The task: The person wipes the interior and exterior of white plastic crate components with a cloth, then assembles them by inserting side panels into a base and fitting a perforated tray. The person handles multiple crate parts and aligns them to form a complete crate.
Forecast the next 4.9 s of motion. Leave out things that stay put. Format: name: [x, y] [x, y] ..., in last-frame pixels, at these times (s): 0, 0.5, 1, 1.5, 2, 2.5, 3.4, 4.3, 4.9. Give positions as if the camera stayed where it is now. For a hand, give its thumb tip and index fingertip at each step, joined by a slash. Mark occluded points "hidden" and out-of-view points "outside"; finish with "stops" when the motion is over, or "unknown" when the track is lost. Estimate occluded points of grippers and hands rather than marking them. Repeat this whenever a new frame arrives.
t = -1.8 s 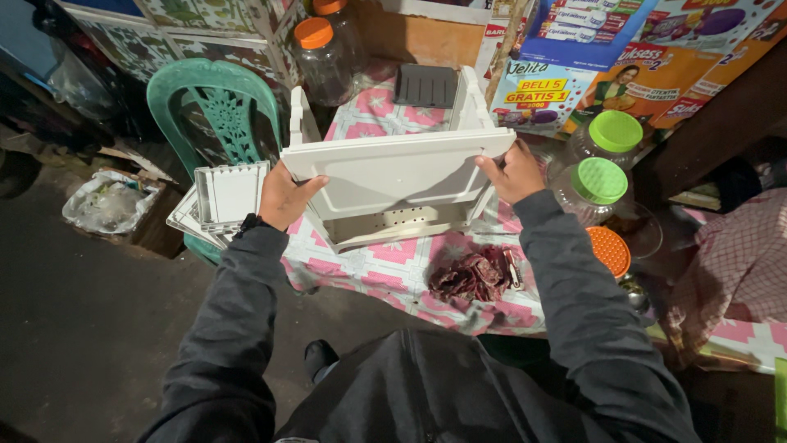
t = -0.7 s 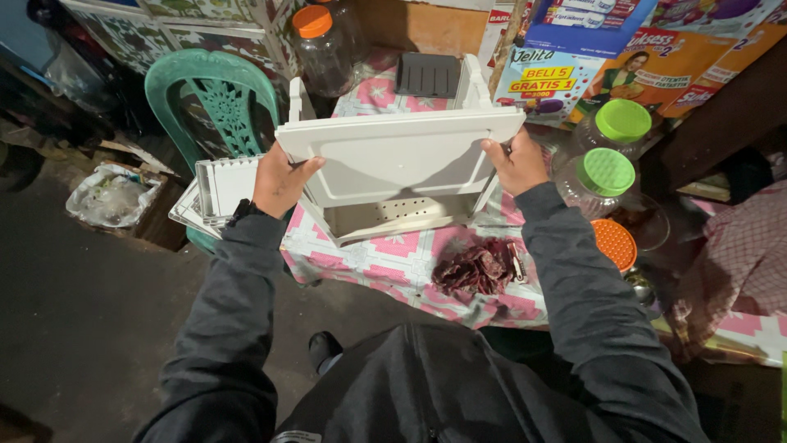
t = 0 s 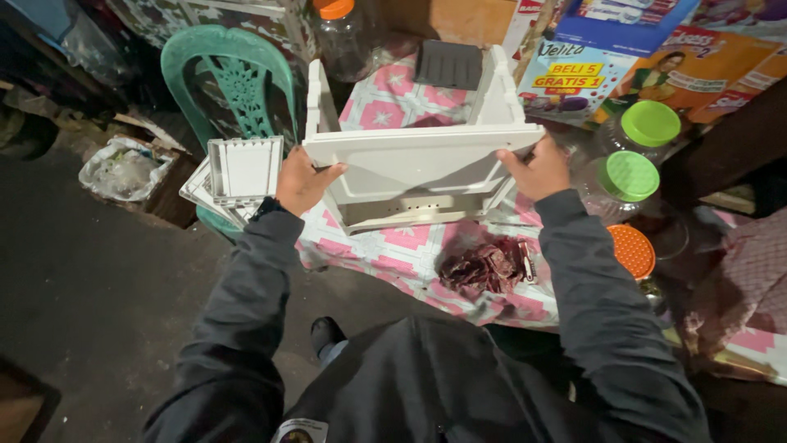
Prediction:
flat white plastic crate panel: [421, 161] [424, 161] [427, 164] [445, 106] [477, 82] [462, 73] [539, 78] [508, 92] [590, 86]
white perforated crate base with two side walls: [418, 209] [418, 209] [418, 209] [418, 209] [418, 209] [418, 209] [396, 175] [402, 188] [396, 180]
left hand: [342, 169]/[338, 155] [339, 158]/[328, 145] [337, 159]/[315, 138] [268, 362]/[261, 353] [252, 417]/[244, 407] [246, 380]/[240, 368] [332, 148]/[314, 108] [341, 180]/[322, 142] [334, 164]/[301, 133]
right hand: [501, 152]/[517, 135] [502, 152]/[515, 136] [506, 148]/[520, 135] [540, 123]/[558, 106] [553, 102]/[571, 90] [549, 84]/[572, 65] [630, 145]/[661, 120] [605, 143]/[625, 124] [677, 170]/[719, 153]

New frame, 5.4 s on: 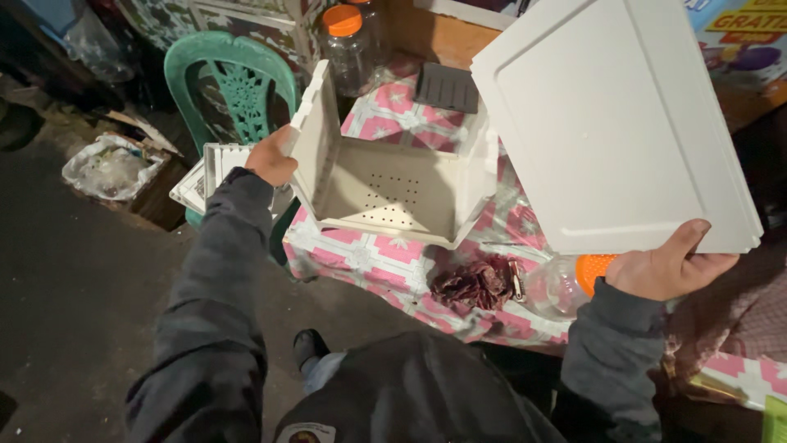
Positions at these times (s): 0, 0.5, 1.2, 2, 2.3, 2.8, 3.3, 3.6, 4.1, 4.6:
flat white plastic crate panel: [609, 129] [610, 136] [637, 142] [626, 140] [614, 135] [606, 137] [633, 143] [619, 141] [600, 137] [564, 141]
white perforated crate base with two side walls: [389, 191] [396, 187] [403, 184] [393, 180] [384, 170] [383, 178] [388, 173] [401, 160] stops
left hand: [292, 158]/[290, 126] [312, 147]/[295, 111] [506, 205]/[488, 172] [460, 224]/[464, 204] [420, 228]/[430, 201] [473, 209]/[467, 161] [449, 208]/[453, 181] [425, 216]/[430, 192] [449, 210]/[440, 177] [465, 233]/[445, 215]
right hand: [691, 221]/[728, 211] [690, 233]/[724, 223] [724, 243]/[746, 231] [706, 232]/[735, 216] [698, 228]/[733, 212] [683, 231]/[718, 212] [708, 242]/[734, 228] [696, 238]/[726, 219] [681, 229]/[709, 216] [643, 218]/[668, 207]

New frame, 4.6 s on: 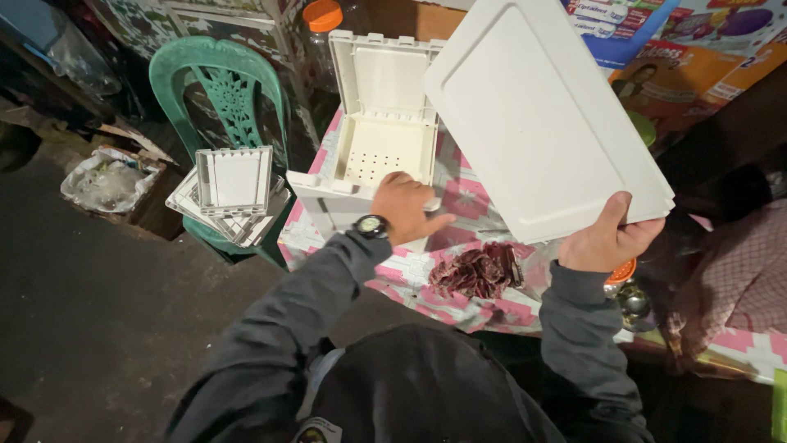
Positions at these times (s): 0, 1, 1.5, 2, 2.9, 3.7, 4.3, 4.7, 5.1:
flat white plastic crate panel: [541, 123] [514, 126] [503, 125] [474, 156] [408, 156] [398, 158] [397, 163] stops
white perforated crate base with two side walls: [384, 154] [372, 161] [383, 175] [360, 192] [393, 220] stops
left hand: [450, 221]/[430, 204] [356, 182]/[295, 152] [318, 163]/[291, 118] [319, 169]/[302, 129] [311, 157]/[308, 139] [307, 153]/[302, 141] [311, 162]/[309, 143] stops
right hand: [621, 195]/[646, 182] [602, 193]/[620, 181] [597, 188]/[616, 178] [576, 174]/[588, 164] [516, 126]/[517, 121] [473, 160]/[503, 119] [485, 137]/[496, 119] stops

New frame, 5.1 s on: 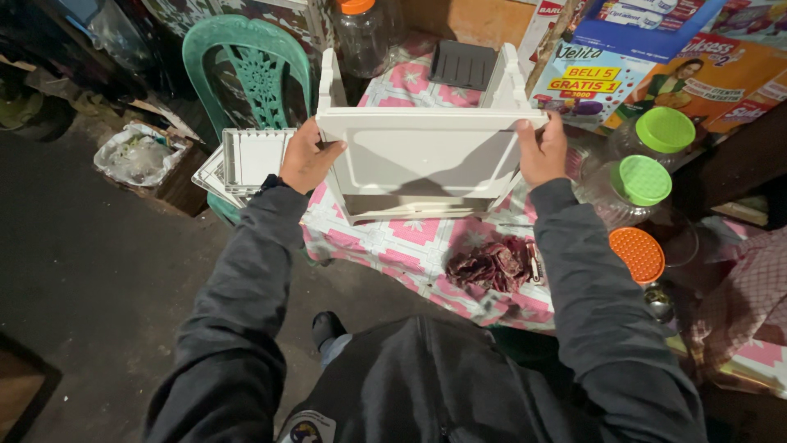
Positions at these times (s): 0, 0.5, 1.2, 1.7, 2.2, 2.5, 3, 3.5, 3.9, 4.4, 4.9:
left hand: [344, 145]/[341, 123] [338, 158]/[335, 122] [337, 149]/[322, 96] [340, 155]/[339, 123] [339, 159]/[339, 132] stops
right hand: [523, 123]/[533, 111] [531, 120]/[533, 116] [540, 115]/[541, 108] [537, 118]/[539, 114] [531, 121]/[533, 117] [527, 124]/[530, 116] [506, 149]/[535, 115] [505, 147]/[533, 115] [503, 142]/[533, 114] stops

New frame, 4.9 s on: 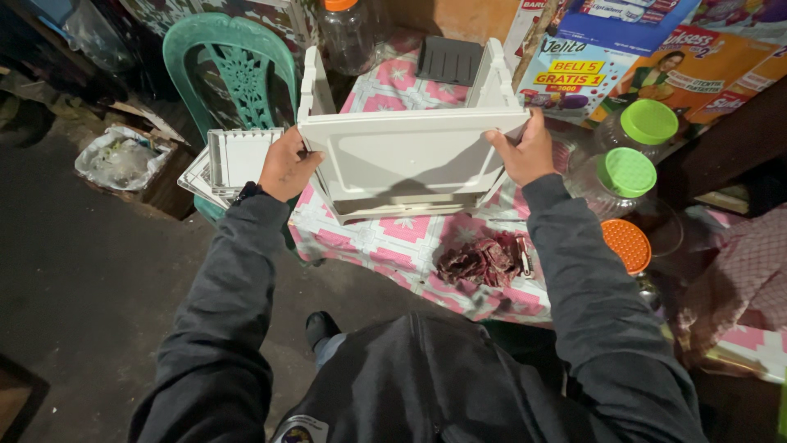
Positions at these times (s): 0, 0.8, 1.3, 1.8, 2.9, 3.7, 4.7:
left hand: [322, 155]/[323, 134] [323, 155]/[317, 135] [324, 157]/[323, 141] [325, 160]/[321, 145] [326, 156]/[320, 139] [339, 154]/[324, 136] [347, 147]/[323, 135]
right hand: [490, 132]/[514, 110] [488, 143]/[501, 125] [487, 149]/[505, 120] [487, 157]/[502, 135] [487, 151]/[503, 127] [484, 143]/[497, 129] [484, 145]/[499, 130]

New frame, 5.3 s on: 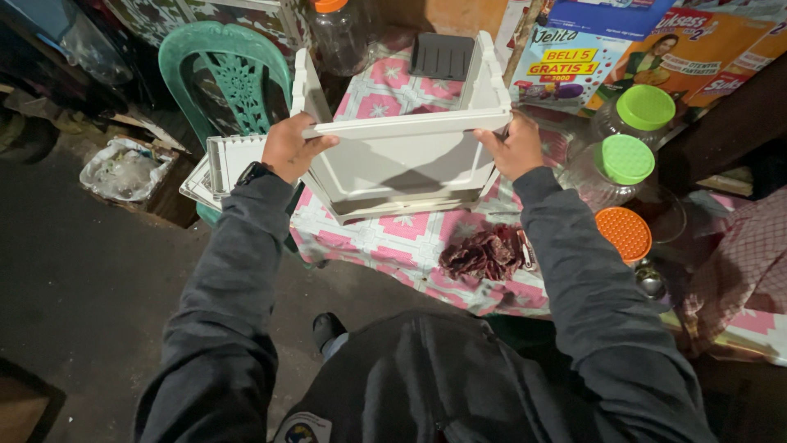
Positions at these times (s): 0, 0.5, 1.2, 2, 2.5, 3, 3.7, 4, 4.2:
flat white plastic crate panel: [405, 154] [407, 156] [408, 157] [407, 157] [406, 159] [406, 162] [408, 166] stops
left hand: [337, 141]/[315, 130] [341, 145]/[317, 136] [340, 149]/[318, 135] [327, 161]/[313, 140] [326, 163]/[313, 141] [327, 162]/[314, 140] [327, 167]/[315, 141] [327, 172]/[321, 145] [327, 174]/[320, 148]
right hand: [478, 131]/[484, 120] [474, 137]/[497, 106] [477, 135]/[495, 108] [479, 137]/[494, 109] [478, 139]/[495, 119] [478, 142]/[493, 122] [480, 149]/[495, 133] [479, 153]/[495, 132] [479, 155]/[491, 127]

